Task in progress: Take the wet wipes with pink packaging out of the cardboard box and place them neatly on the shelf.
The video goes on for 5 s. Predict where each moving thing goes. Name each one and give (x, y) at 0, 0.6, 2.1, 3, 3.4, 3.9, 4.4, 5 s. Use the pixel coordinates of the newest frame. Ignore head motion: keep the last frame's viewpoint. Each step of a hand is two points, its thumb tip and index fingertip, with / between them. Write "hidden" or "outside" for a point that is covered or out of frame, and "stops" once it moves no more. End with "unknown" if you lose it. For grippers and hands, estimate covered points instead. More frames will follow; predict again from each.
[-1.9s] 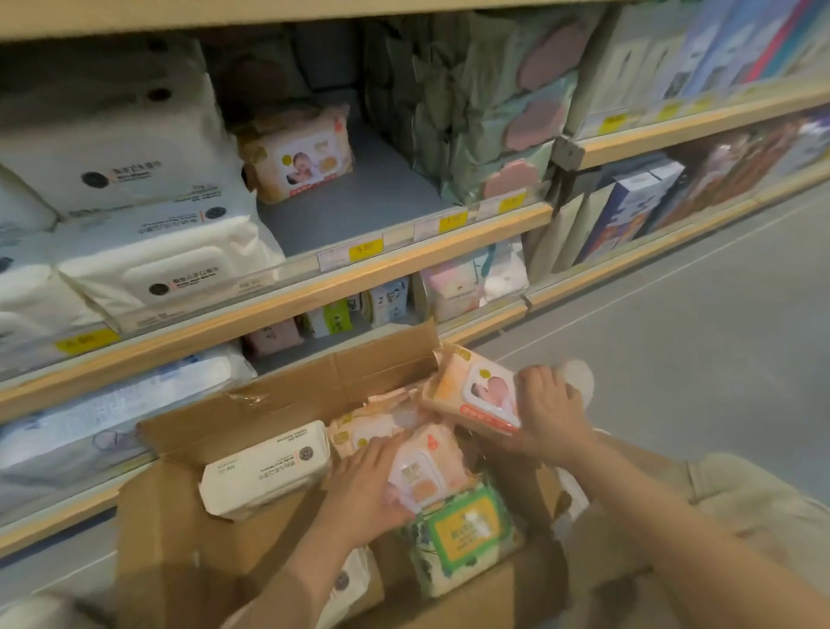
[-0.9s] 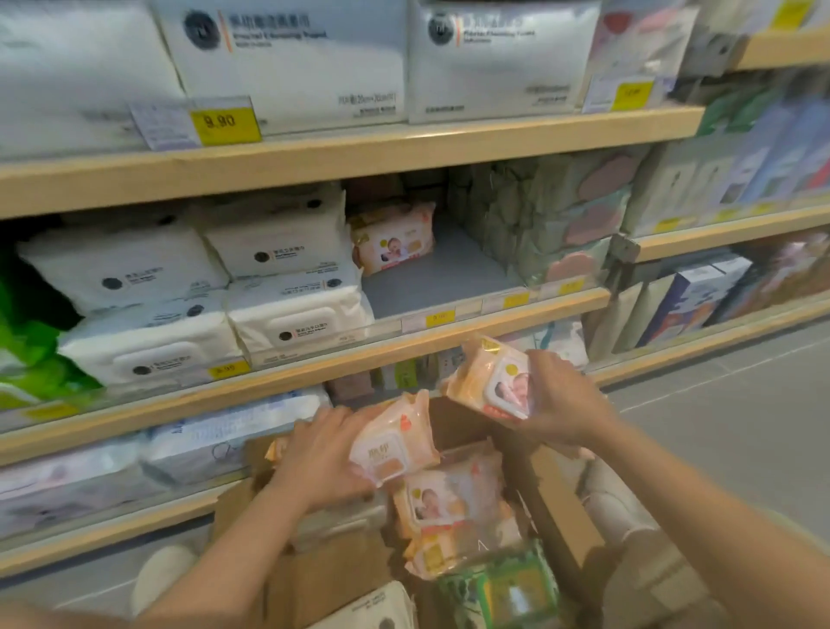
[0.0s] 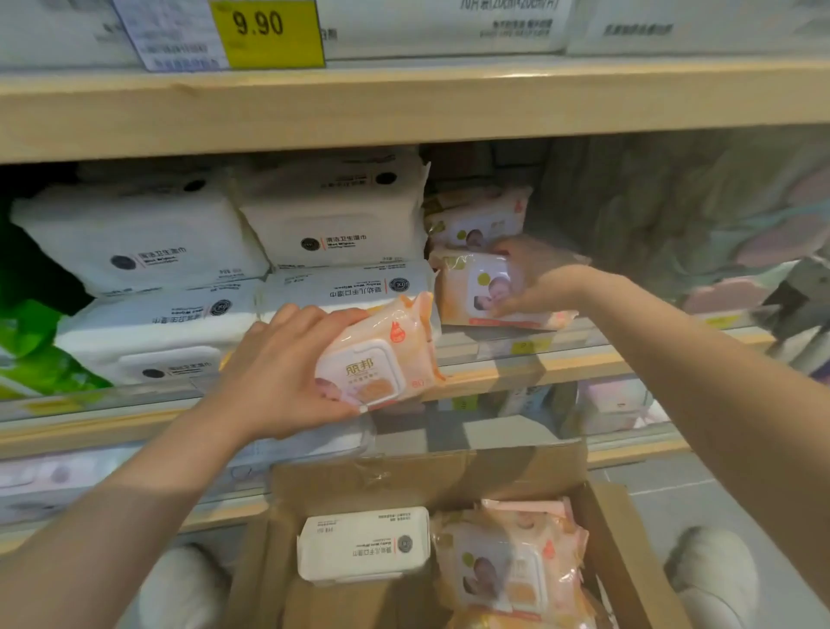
peach-pink baby wipes pack: (499, 289) (490, 259) (494, 248) stops
peach-pink baby wipes pack: (359, 362) (361, 360) (501, 300) (505, 306) (509, 304) (516, 307) (500, 314) (500, 314)
peach-pink baby wipes pack: (508, 567) (508, 567) (508, 567) (508, 567) (508, 567) (508, 567) (508, 567) (492, 563)
left hand: (357, 406)/(361, 313) (357, 405)/(365, 312) (479, 311)/(456, 268) (524, 266)/(489, 227) (524, 275)/(491, 241) (523, 270)/(486, 268) (420, 502)/(417, 453) (401, 518)/(409, 452)
right hand: (482, 310)/(493, 246) (484, 273)/(476, 233) (535, 294)/(548, 246) (558, 246)/(548, 245) (551, 255)/(567, 230) (574, 251)/(576, 245) (551, 543)/(556, 477) (490, 579)/(498, 509)

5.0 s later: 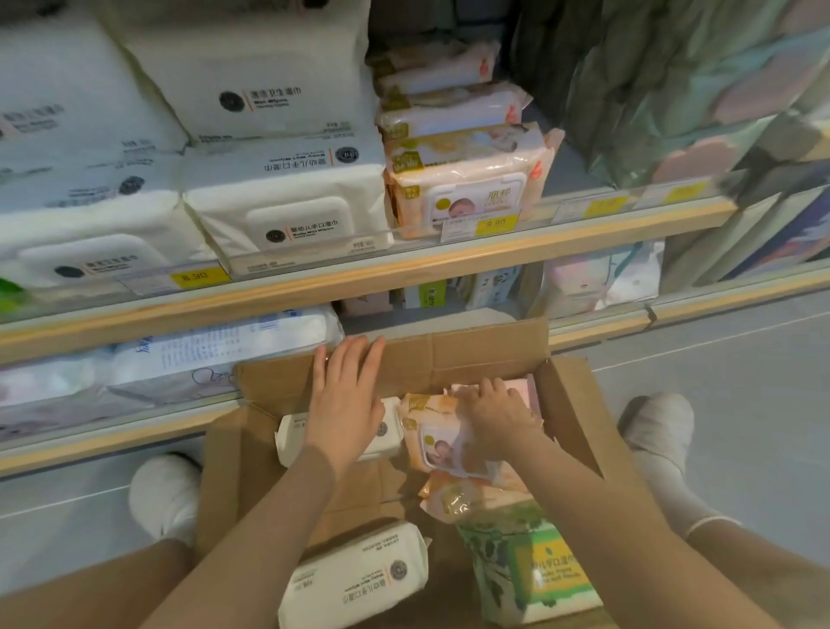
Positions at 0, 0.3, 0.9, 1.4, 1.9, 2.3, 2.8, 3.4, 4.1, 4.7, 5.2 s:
peach-pink baby wipes pack: (460, 434) (489, 401) (615, 426) (609, 412) (622, 330) (525, 112) (482, 93) (466, 65) (477, 14) stops
peach-pink baby wipes pack: (473, 495) (473, 495) (500, 479) (503, 473) (435, 401) (342, 309) (347, 274) (358, 272) (429, 250) (471, 126) (476, 112)
left hand: (373, 403)/(376, 342) (387, 407)/(384, 348) (435, 549)/(486, 483) (476, 485)/(504, 454) (405, 403)/(441, 364) (298, 312)/(322, 254) (303, 270)/(329, 216) (309, 263)/(336, 213) (378, 247)/(406, 180) (439, 119)/(439, 114) (440, 111)/(436, 51)
right hand: (459, 448)/(465, 391) (491, 439)/(523, 382) (630, 480)/(692, 442) (616, 457)/(671, 422) (638, 396)/(715, 335) (549, 167)/(608, 57) (459, 145)/(480, 114) (458, 122)/(443, 16) (469, 265)/(525, 160) (509, 140)/(552, 63) (535, 138)/(622, 10)

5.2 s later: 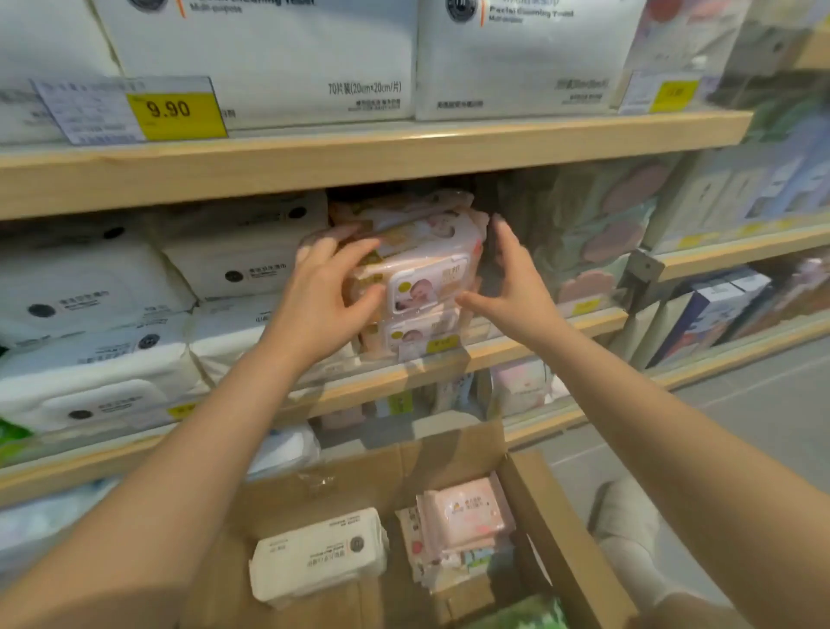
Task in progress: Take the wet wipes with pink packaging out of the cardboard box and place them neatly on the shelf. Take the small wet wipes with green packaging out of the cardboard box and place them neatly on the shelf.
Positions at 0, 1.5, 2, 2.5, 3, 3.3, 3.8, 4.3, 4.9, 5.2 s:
green wipes pack with yellow lid: (519, 616) (492, 611) (570, 587) (646, 578) (638, 562) (621, 514) (555, 302) (514, 281) (506, 283) (501, 287)
green wipes pack with yellow lid: hidden outside outside outside outside (468, 572) (437, 384) (422, 371) stops
left hand: (382, 285)/(377, 247) outside/(468, 560) outside/(516, 526) outside/(539, 621) outside/(523, 598) (461, 607)/(485, 520) (424, 426)/(437, 337) (403, 425)/(422, 342) (408, 422)/(422, 344) (412, 420)/(425, 342)
right hand: (453, 291)/(494, 215) outside/(502, 552) outside/(580, 532) (653, 607)/(671, 543) (645, 586)/(660, 524) (631, 545)/(645, 471) (556, 340)/(564, 265) (502, 303)/(480, 245) (490, 297)/(460, 256) (498, 300)/(469, 257)

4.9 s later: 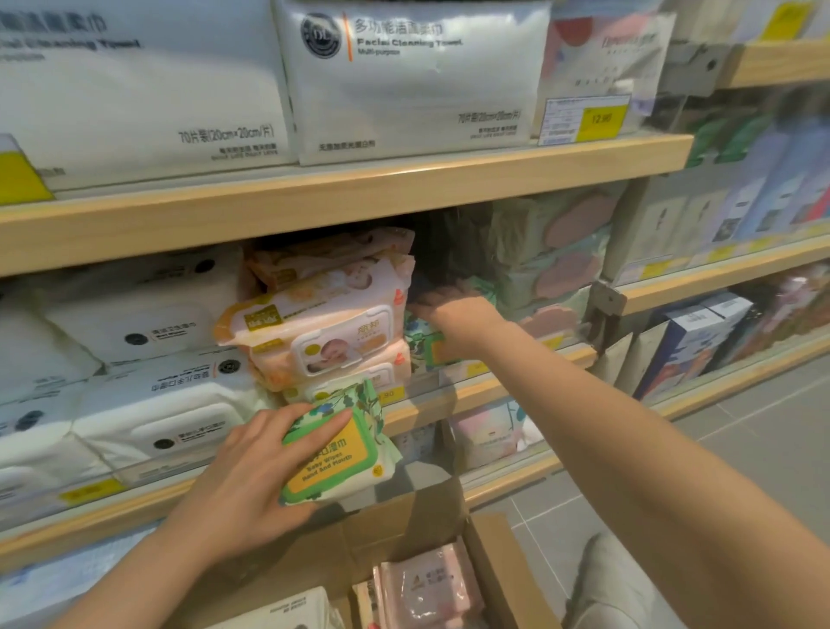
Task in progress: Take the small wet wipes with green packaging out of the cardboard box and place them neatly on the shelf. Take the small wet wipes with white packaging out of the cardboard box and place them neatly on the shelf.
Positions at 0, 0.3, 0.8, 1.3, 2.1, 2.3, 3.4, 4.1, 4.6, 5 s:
peach-pink baby wipes pack: (324, 324) (324, 324) (324, 324) (324, 324) (324, 324) (324, 324) (332, 317) (336, 316) (346, 314) (349, 314)
green wipes pack with yellow lid: (450, 327) (446, 331) (451, 337) (450, 331) (451, 351) stops
green wipes pack with yellow lid: (335, 447) (337, 445) (357, 453) (358, 446) (460, 464) (465, 466) (453, 297) (462, 282) (464, 284) (470, 287)
left hand: (321, 504)/(343, 407) (327, 501)/(346, 404) (346, 515)/(370, 410) (348, 499)/(367, 401) (469, 563)/(440, 385) (450, 540)/(393, 409) (352, 322)/(339, 315) (352, 324)/(343, 313) (316, 339)/(313, 293) outside/(136, 588)
right hand: (437, 341)/(404, 298) (446, 344)/(415, 298) (458, 350)/(444, 292) (457, 344)/(439, 301) (467, 495)/(481, 403) (506, 511)/(508, 398) (478, 310)/(428, 243) (425, 313)/(428, 245) (429, 329)/(429, 261) (359, 581)/(334, 525)

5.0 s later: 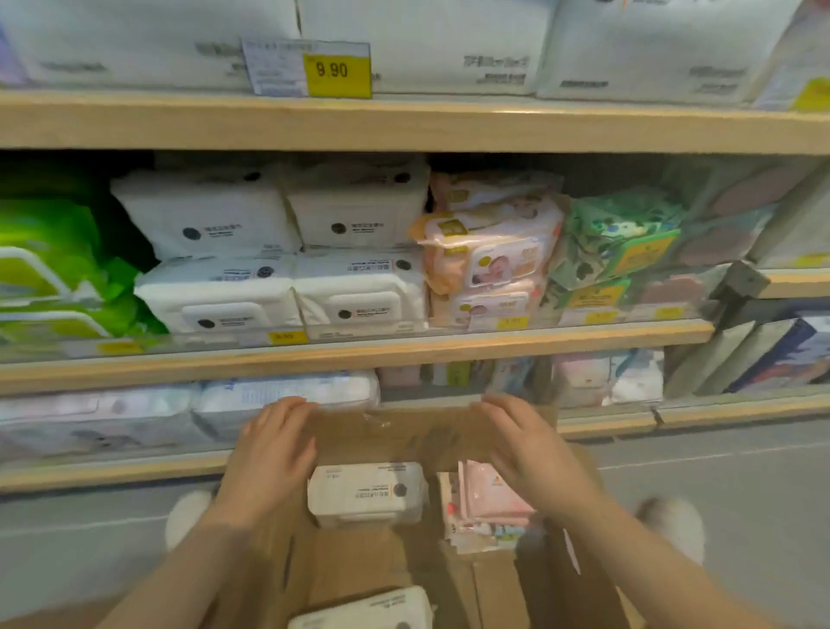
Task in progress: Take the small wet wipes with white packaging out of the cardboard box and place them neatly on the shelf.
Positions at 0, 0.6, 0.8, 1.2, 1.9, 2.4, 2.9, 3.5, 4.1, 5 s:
white wet wipes pack: (366, 613) outside outside (382, 589) (504, 498) (510, 507) (492, 476) (141, 268) (93, 258) (109, 258)
white wet wipes pack: (367, 493) (367, 493) (367, 493) (367, 493) (363, 496) (365, 506) (315, 445) outside (56, 425) (307, 388)
left hand: (311, 442)/(315, 413) (275, 558)/(264, 502) (275, 558)/(264, 502) (285, 545)/(288, 500) (348, 550)/(368, 483) (374, 539)/(380, 479) (326, 492)/(336, 401) outside (9, 466)/(4, 362) (200, 403)/(192, 332)
right hand: (487, 446)/(472, 403) outside/(331, 599) outside/(335, 593) outside/(393, 553) (500, 529)/(527, 472) (505, 533)/(530, 481) (498, 504)/(515, 421) (220, 305)/(200, 200) (184, 263)/(134, 204) (320, 444)/(325, 357)

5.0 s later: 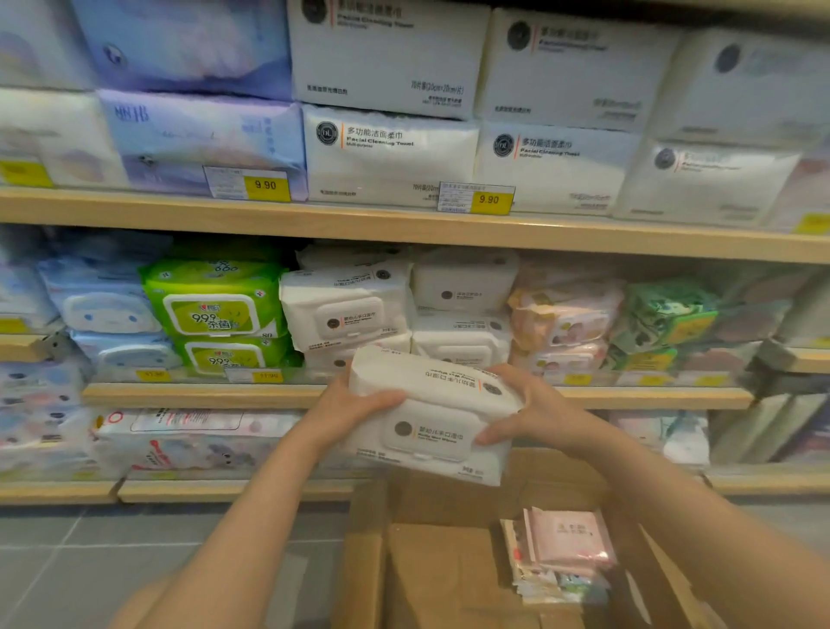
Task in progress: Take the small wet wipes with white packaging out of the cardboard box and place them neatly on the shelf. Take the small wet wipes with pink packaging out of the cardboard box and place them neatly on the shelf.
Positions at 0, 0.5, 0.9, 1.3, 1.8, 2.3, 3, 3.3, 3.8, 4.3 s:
white wet wipes pack: (431, 415) (451, 437) (473, 317) (461, 302) (460, 300) (436, 300) stops
small flat pink wipes packet: (569, 538) (569, 538) (569, 538) (569, 538) (569, 538) (569, 538) (565, 533) (566, 542) (648, 523) (684, 547)
open cardboard box: (499, 551) (499, 551) (499, 551) (499, 551) (499, 551) (499, 551) (529, 597) (517, 607) (509, 592) (509, 592)
left hand: (415, 402)/(391, 358) (444, 401)/(424, 357) (391, 314)/(382, 268) (388, 327)/(384, 277) (395, 324)/(391, 291) (499, 478)/(510, 442) (491, 499)/(497, 479) (488, 497)/(493, 483) (533, 538)/(544, 499) (570, 581)/(572, 527)
right hand: (479, 444)/(473, 384) (453, 452)/(452, 365) (461, 322)/(468, 260) (453, 309)/(443, 254) (462, 315)/(460, 263) (600, 491)/(593, 457) (573, 547)/(556, 512) (564, 544)/(556, 516) (651, 514)/(653, 506) (697, 540)/(695, 540)

